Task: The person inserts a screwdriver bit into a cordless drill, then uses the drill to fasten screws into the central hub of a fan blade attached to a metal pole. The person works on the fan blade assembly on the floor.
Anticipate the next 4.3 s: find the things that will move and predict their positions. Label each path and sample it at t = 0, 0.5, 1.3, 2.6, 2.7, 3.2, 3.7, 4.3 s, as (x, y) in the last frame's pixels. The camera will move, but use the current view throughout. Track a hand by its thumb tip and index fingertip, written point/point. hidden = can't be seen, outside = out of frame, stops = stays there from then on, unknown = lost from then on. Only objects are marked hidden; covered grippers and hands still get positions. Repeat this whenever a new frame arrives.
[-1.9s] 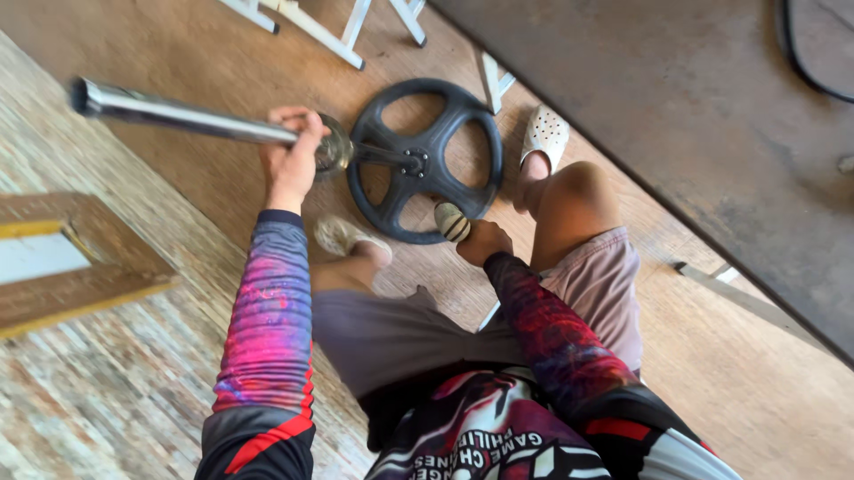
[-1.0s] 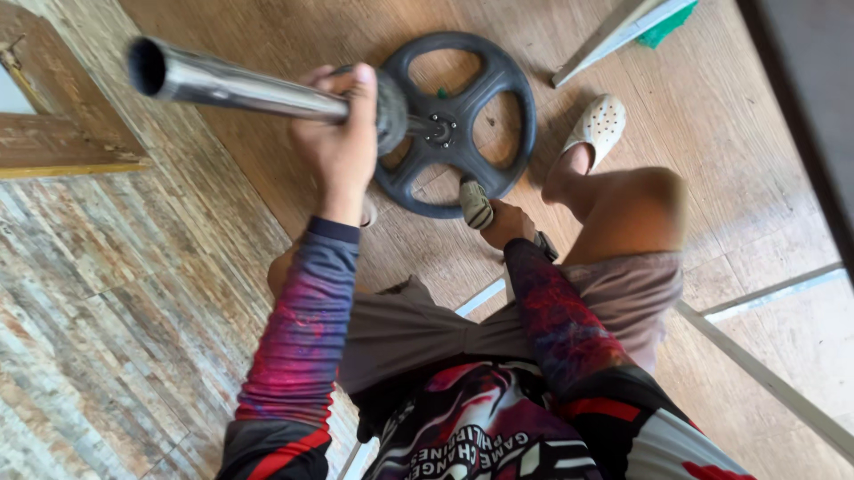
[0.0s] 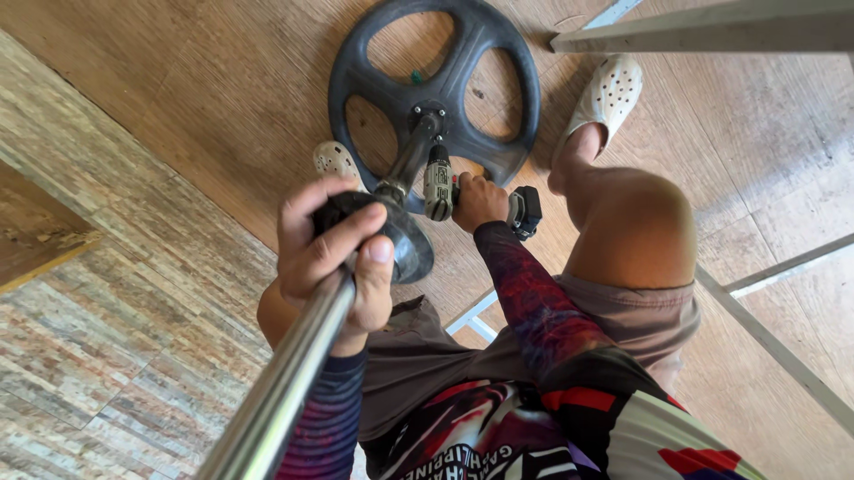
fan stand with metal pole and round black base: (423, 133) (429, 114) (445, 115) (427, 158) (419, 175) (407, 214) (428, 172) (430, 145)
gray cordless drill: (443, 191) (442, 187) (450, 165) (441, 208) (444, 217) (447, 216) (444, 208) (441, 192)
left hand: (384, 237)/(377, 205) (391, 248)/(385, 213) (403, 256)/(397, 221) (374, 251)/(384, 202) (359, 249)/(374, 200) (260, 200)/(259, 162) (315, 208)/(305, 175) (342, 229)/(325, 195)
right hand: (459, 199)/(466, 187) (461, 197)/(467, 184) (449, 185)/(464, 174) (464, 221)/(465, 204) (465, 230)/(466, 214) (469, 235)/(471, 217) (463, 220)/(468, 204) (456, 204)/(466, 187)

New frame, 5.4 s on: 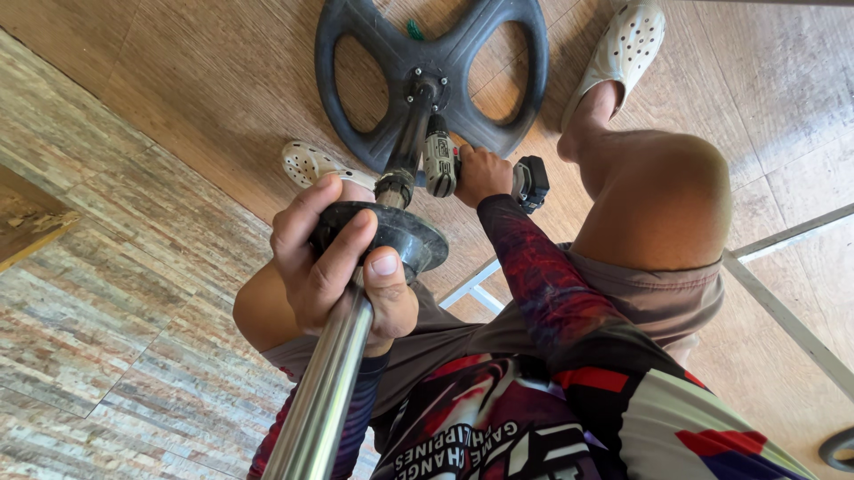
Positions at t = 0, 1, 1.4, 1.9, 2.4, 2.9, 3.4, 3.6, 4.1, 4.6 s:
fan stand with metal pole and round black base: (422, 103) (442, 91) (439, 172) (466, 227) (433, 226) (335, 257) (363, 243) (362, 236) (351, 223) (333, 246)
gray cordless drill: (443, 164) (437, 151) (452, 165) (558, 223) outside outside outside outside outside outside
left hand: (378, 250)/(361, 208) (397, 262)/(382, 224) (391, 228)/(370, 195) (473, 47)/(471, 23) (413, 8)/(386, 15) (100, 130)/(101, 101) (33, 173)/(31, 142) (34, 168)/(31, 147) (43, 128)/(46, 107) (85, 140)/(95, 121)
right hand: (454, 176)/(466, 159) (442, 162)/(456, 149) (454, 172)/(465, 152) (522, 238)/(523, 221) outside outside outside outside outside outside

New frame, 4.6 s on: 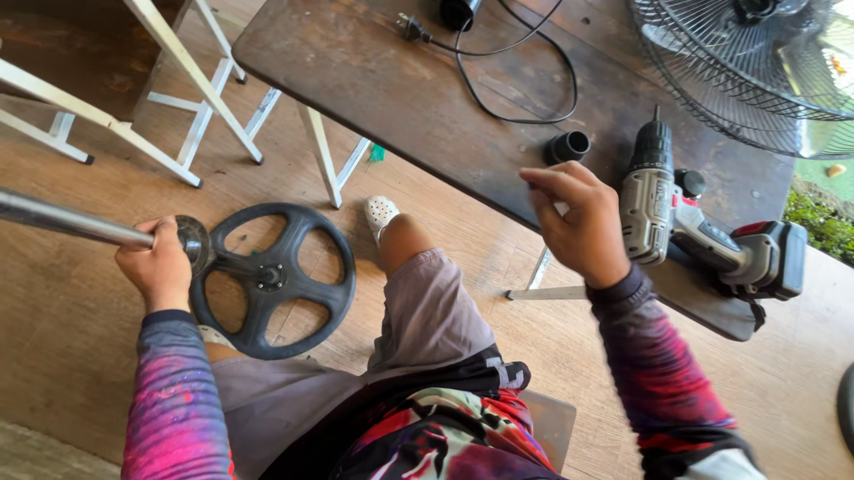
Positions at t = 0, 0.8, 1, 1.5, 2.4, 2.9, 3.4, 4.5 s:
fan stand with metal pole and round black base: (260, 273) (267, 269) (268, 268) (273, 269) (288, 262) (273, 263) (271, 278) (278, 278)
small screwdriver bit: (554, 188) (491, 214) hidden hidden (582, 171) stops
left hand: (167, 218)/(169, 220) (170, 221)/(171, 223) (166, 220)/(167, 218) (154, 225)/(153, 222) (148, 231)/(148, 224) (190, 227)/(189, 228) (245, 240)/(225, 239) (322, 279)/(346, 272)
right hand: (538, 195)/(527, 176) (510, 202)/(501, 179) (575, 184)/(574, 158) (558, 189)/(567, 169) (684, 197)/(668, 156) (642, 211)/(646, 189) (557, 208)/(554, 181) (373, 322)/(351, 290)

